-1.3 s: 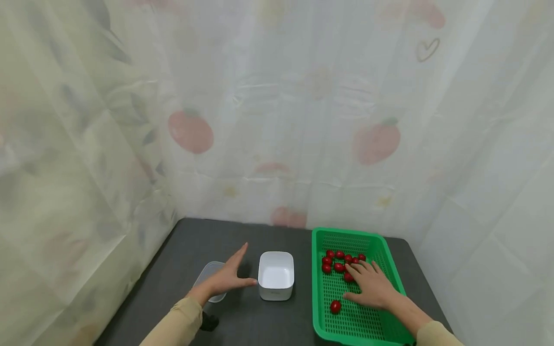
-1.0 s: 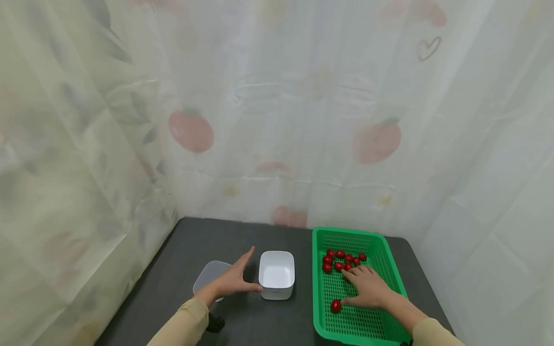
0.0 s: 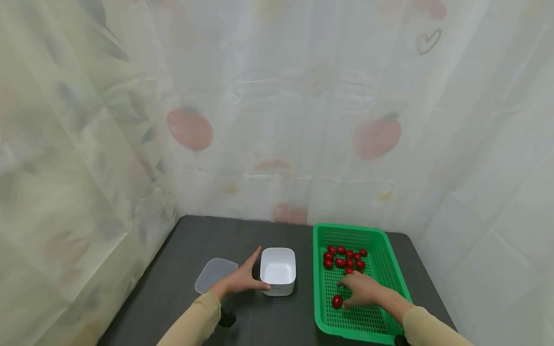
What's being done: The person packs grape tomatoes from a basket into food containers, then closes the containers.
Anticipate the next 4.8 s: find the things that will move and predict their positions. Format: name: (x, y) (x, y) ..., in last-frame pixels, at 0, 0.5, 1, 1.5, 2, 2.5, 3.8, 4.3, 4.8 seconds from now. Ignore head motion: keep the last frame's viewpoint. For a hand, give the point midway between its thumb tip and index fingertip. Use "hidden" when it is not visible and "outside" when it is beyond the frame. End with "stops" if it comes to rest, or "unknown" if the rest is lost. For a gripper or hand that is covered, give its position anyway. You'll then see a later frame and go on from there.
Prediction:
red grape tomato: (337, 302) (337, 302) (337, 301) (336, 303) (336, 295) (329, 265) (275, 261) (270, 270) (269, 274)
right hand: (335, 300) (333, 302) (333, 303) (332, 307) (333, 298) (322, 268) (269, 263) (264, 272) (263, 278)

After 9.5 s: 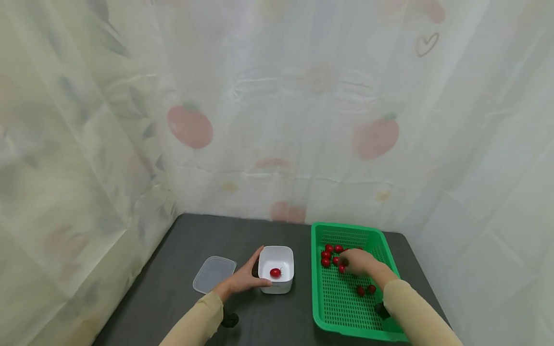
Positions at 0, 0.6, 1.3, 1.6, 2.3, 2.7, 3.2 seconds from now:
red grape tomato: (342, 269) (320, 247) (286, 253) (280, 257) (278, 265) (275, 267) hidden
right hand: (336, 270) (313, 247) (279, 254) (273, 258) (271, 268) (268, 270) (266, 271)

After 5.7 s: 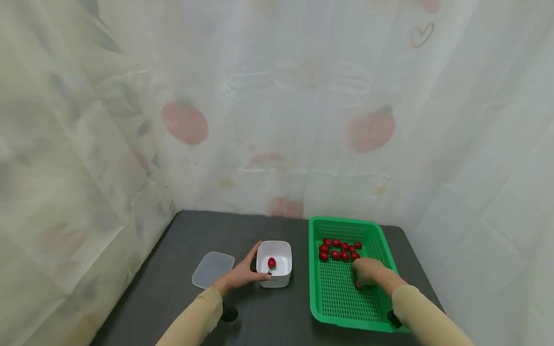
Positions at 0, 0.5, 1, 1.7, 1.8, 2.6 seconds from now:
red grape tomato: (357, 285) (358, 286) (357, 282) (324, 245) (318, 244) (297, 242)
right hand: (352, 283) (352, 287) (352, 283) (317, 247) (312, 245) (289, 243)

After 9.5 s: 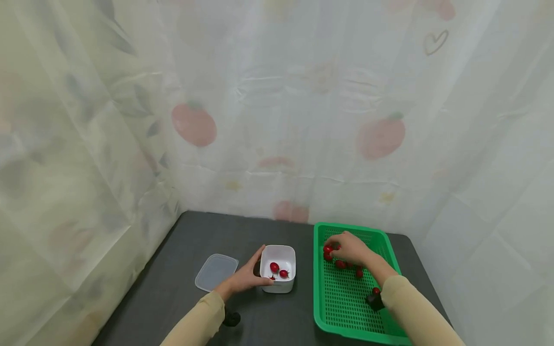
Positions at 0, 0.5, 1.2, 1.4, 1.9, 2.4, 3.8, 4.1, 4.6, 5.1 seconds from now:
red grape tomato: (328, 250) (315, 245) (292, 245) (287, 245) (281, 248) (279, 252) (278, 267) (275, 275) stops
right hand: (322, 252) (308, 248) (285, 247) (281, 248) (275, 251) (273, 254) (273, 267) (275, 262) (297, 248) (321, 248)

